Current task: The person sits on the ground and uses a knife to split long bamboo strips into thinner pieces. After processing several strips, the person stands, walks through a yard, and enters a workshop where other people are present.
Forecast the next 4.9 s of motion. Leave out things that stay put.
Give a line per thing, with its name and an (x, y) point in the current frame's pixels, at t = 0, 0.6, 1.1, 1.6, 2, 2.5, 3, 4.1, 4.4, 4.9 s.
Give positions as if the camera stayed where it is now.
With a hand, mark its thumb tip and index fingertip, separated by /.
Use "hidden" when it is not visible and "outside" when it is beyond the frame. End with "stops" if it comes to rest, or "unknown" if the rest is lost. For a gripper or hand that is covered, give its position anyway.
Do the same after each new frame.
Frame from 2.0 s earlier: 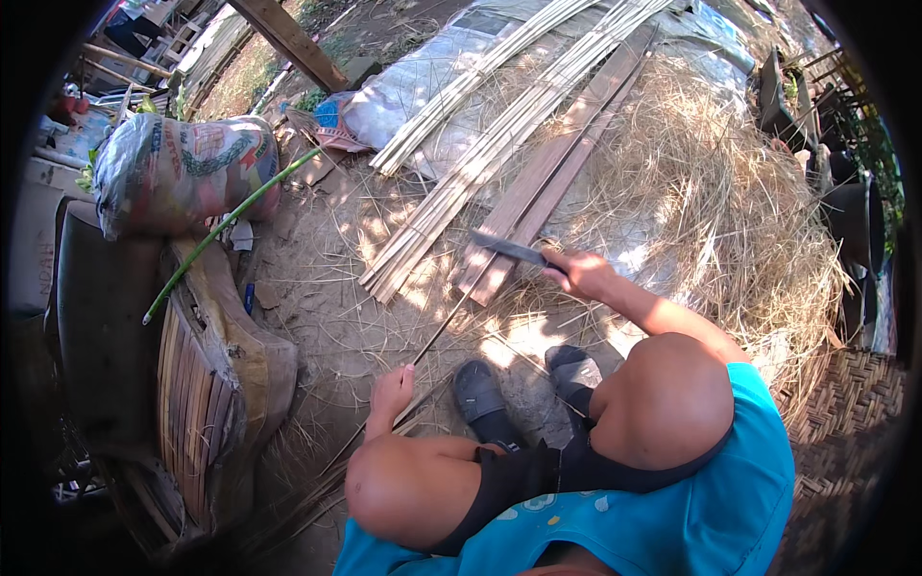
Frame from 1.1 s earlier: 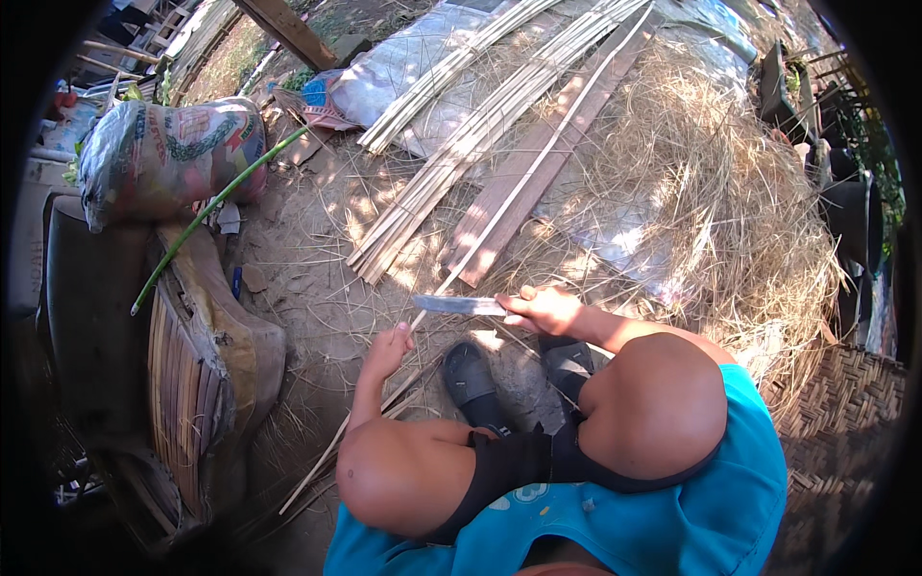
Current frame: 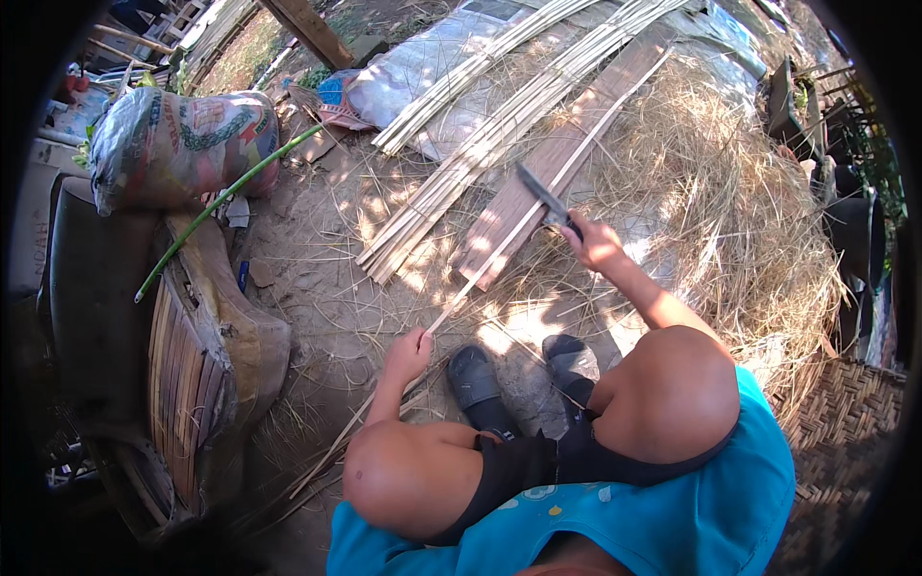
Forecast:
knife with black handle: (549, 200) (497, 278) (587, 176) (594, 156) (558, 188) (541, 213) (527, 225) (625, 142) (492, 268) (539, 210)
long thin bamboo strip: (493, 259) (478, 257) (475, 279) (475, 258) (475, 283) (469, 285) (464, 288) (435, 336) (444, 313) (412, 346)
left hand: (434, 336)/(428, 340) (431, 324)/(427, 340) (397, 373)/(397, 388) (425, 331)/(421, 348) (420, 345)/(423, 368) (444, 313)/(442, 317) (442, 322)/(438, 326) (388, 393)/(386, 412) (440, 326)/(428, 334) (397, 356)/(400, 379)
right hand: (566, 228)/(573, 221) (551, 265)/(551, 245) (597, 202)/(601, 189) (605, 187)/(610, 185) (574, 217)/(579, 203) (563, 241)/(566, 228) (551, 257)/(553, 238) (627, 167)/(632, 166) (527, 296)/(524, 276) (560, 240)/(562, 223)

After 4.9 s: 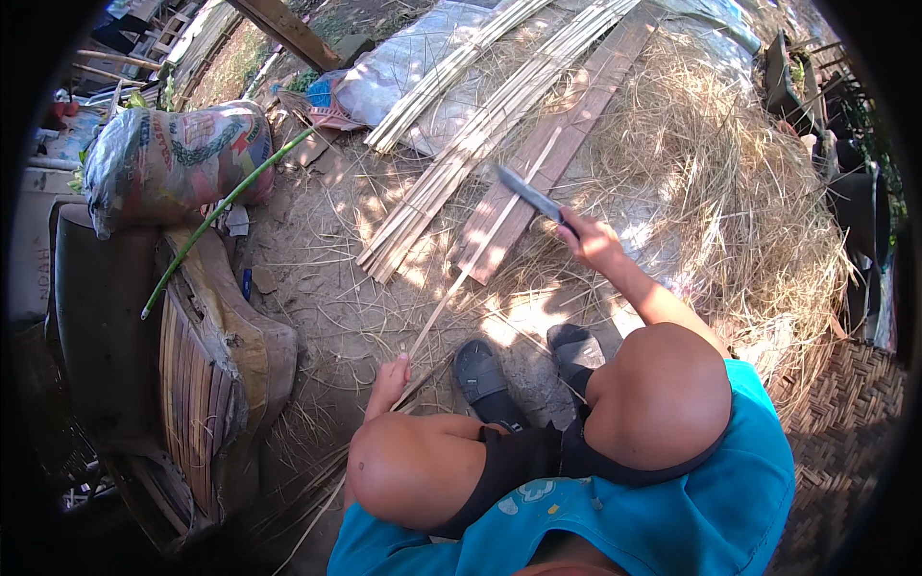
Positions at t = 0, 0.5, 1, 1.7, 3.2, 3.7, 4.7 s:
knife with black handle: (539, 200) (611, 158) (585, 164) (539, 210) (538, 263) (543, 268) (487, 278)
long thin bamboo strip: (418, 343) (438, 314) (427, 340) (453, 319) (488, 36) hidden hidden
long thin bamboo strip: hidden hidden hidden hidden hidden (520, 79) (591, 129)
left hand: (405, 353)/(409, 376) (432, 315)/(435, 333) (423, 345)/(423, 355) (448, 326)/(445, 343) (387, 176)/(385, 174) (415, 178)/(409, 174) (574, 166)/(561, 168)
right hand: (562, 230)/(563, 212) (616, 185)/(619, 174) (595, 190)/(600, 178) (563, 239)/(565, 218) (553, 288)/(538, 296) (563, 303)/(553, 304) (545, 331)/(538, 332)

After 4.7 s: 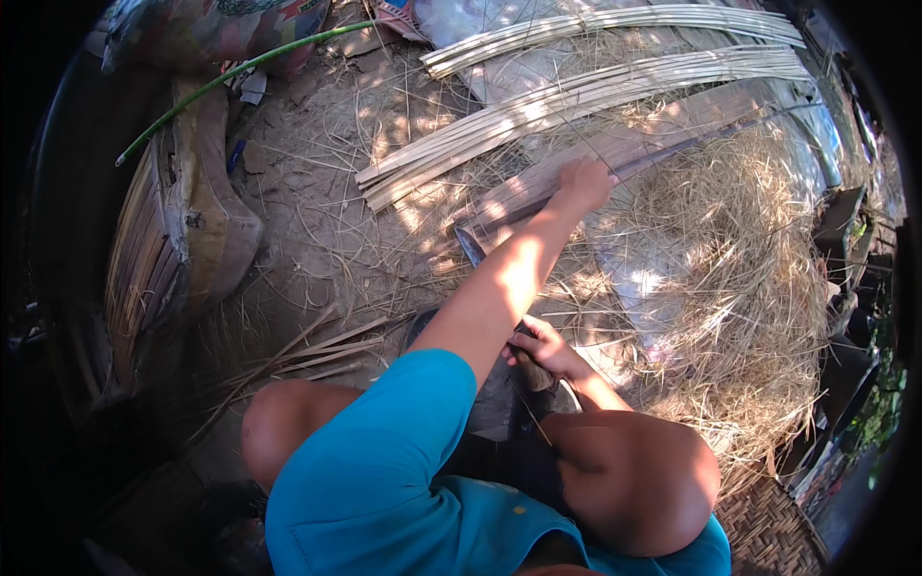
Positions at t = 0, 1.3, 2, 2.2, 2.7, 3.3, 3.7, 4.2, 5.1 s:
knife with black handle: (474, 252) (386, 353) (449, 272) (434, 262) (573, 199) (668, 201) (599, 189) (673, 195) (585, 205)
long thin bamboo strip: (648, 158) (623, 154) (622, 152) (608, 160) (629, 156) (631, 177) (584, 178) (585, 194) (558, 203)
left hand: (613, 183)/(598, 177) (607, 165)/(605, 167) (621, 160)/(606, 169) (598, 162)/(586, 168) (435, 250)/(428, 260) (423, 261)/(409, 265) (415, 260)/(407, 275) (415, 271)/(399, 275) (378, 273)/(373, 296)
right hand: (509, 332)/(502, 330) (476, 353)/(474, 347) (495, 337)/(490, 324) (477, 325)/(475, 323) (574, 247)/(590, 230) (646, 225)/(654, 218) (601, 227)/(611, 221) (665, 222)/(670, 224) (594, 241)/(601, 230)

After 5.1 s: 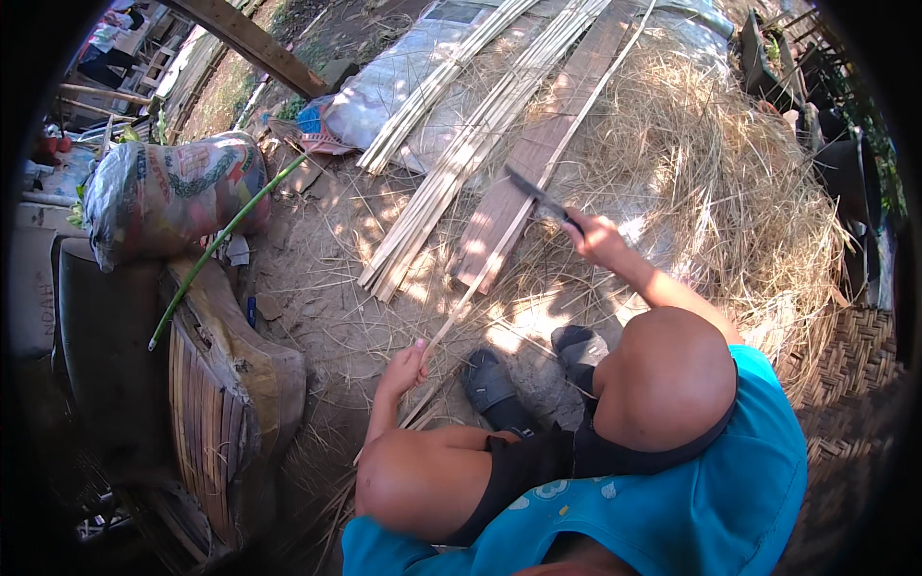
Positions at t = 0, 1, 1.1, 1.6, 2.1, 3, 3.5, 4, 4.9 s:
knife with black handle: (545, 200) (635, 125) (559, 163) (508, 241) (582, 138) (473, 320) (476, 319) (539, 201) (547, 172)
long thin bamboo strip: (526, 213) (502, 221) (493, 220) (506, 209) (517, 251) (499, 224) (506, 216) (508, 220) (496, 228)
left hand: (418, 349)/(424, 369) (415, 370)/(411, 375) (422, 351)/(422, 362) (418, 362)/(415, 372) (397, 407)/(394, 417) (442, 336)/(432, 341) (421, 361)/(422, 380) (431, 343)/(432, 355) (441, 336)/(439, 347)
right hand: (569, 223)/(570, 210) (623, 152)/(627, 155) (612, 178)/(612, 175) (541, 267)/(537, 249) (595, 167)/(600, 160) (528, 307)/(522, 286) (529, 283)/(524, 261) (562, 229)/(561, 214) (570, 206)/(572, 196)

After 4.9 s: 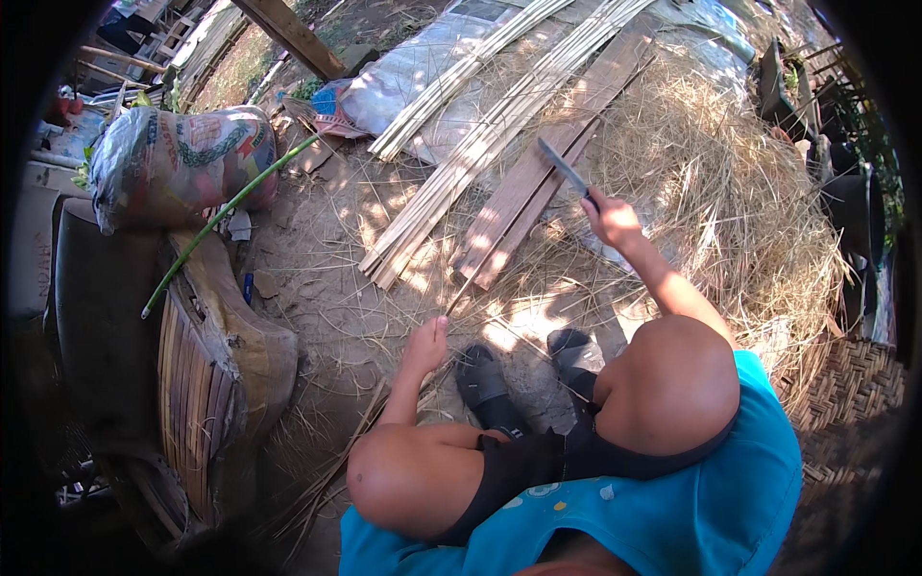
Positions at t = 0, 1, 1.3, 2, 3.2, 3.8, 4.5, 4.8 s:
knife with black handle: (569, 174) (539, 199) (553, 194) (601, 157) (518, 235) (502, 258) (557, 191) (543, 203)
long thin bamboo strip: (511, 223) (495, 245) (486, 268) (467, 285) (471, 281) (454, 305) (425, 354) (434, 329)
left hand: (445, 324)/(441, 334) (435, 338)/(432, 348) (419, 352)/(417, 368) (425, 346)/(423, 357) (451, 310)/(449, 323) (444, 326)/(437, 335) (417, 357)/(416, 374) (436, 330)/(435, 340)
right hand: (587, 209)/(590, 200) (567, 228)/(568, 218) (569, 228)/(574, 214) (602, 196)/(606, 193) (544, 272)/(544, 254) (544, 273)/(541, 255) (574, 221)/(577, 207) (565, 250)/(563, 233)

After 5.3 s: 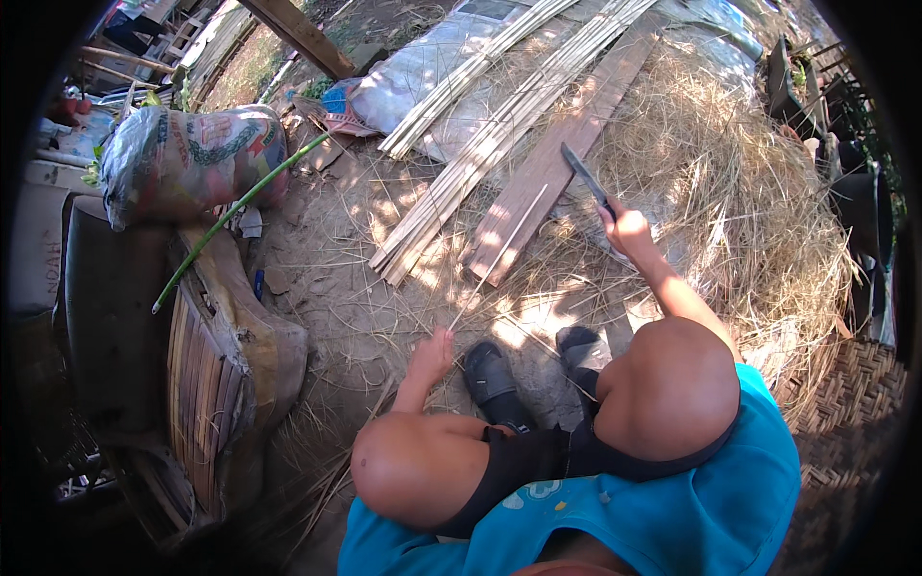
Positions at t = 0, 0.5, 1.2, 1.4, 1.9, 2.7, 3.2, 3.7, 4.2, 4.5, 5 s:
knife with black handle: (589, 181) (553, 194) (571, 190) (591, 184) (580, 192) (486, 193) (462, 293) (450, 305) (461, 275) (457, 264) (456, 256)
long thin bamboo strip: (448, 330) (434, 338) (425, 358) (370, 421) (343, 479) (377, 451) (362, 415) (339, 449) (334, 402) (327, 394) (350, 388)
pale tapered bamboo strip: hidden hidden hidden hidden hidden (372, 462) (361, 430) (348, 454) (326, 431) (323, 443) (340, 465)
left hand: (446, 333)/(442, 338) (436, 336)/(434, 349) (434, 342)/(435, 359) (429, 358)/(428, 365) (348, 438)/(337, 430) (390, 437)/(385, 454) (363, 400)/(371, 409) (343, 431)/(349, 431) (377, 332)/(378, 330) (373, 332)/(375, 334) (447, 291)/(453, 284)
right hand: (587, 219)/(591, 204) (571, 229)/(574, 216) (588, 217)/(592, 200) (602, 213)/(607, 200) (589, 209)/(593, 202) (536, 209)/(517, 180) (509, 295)/(482, 273) (502, 298)/(473, 279) (515, 275)/(486, 253) (518, 269)/(492, 247) (521, 257)/(492, 236)

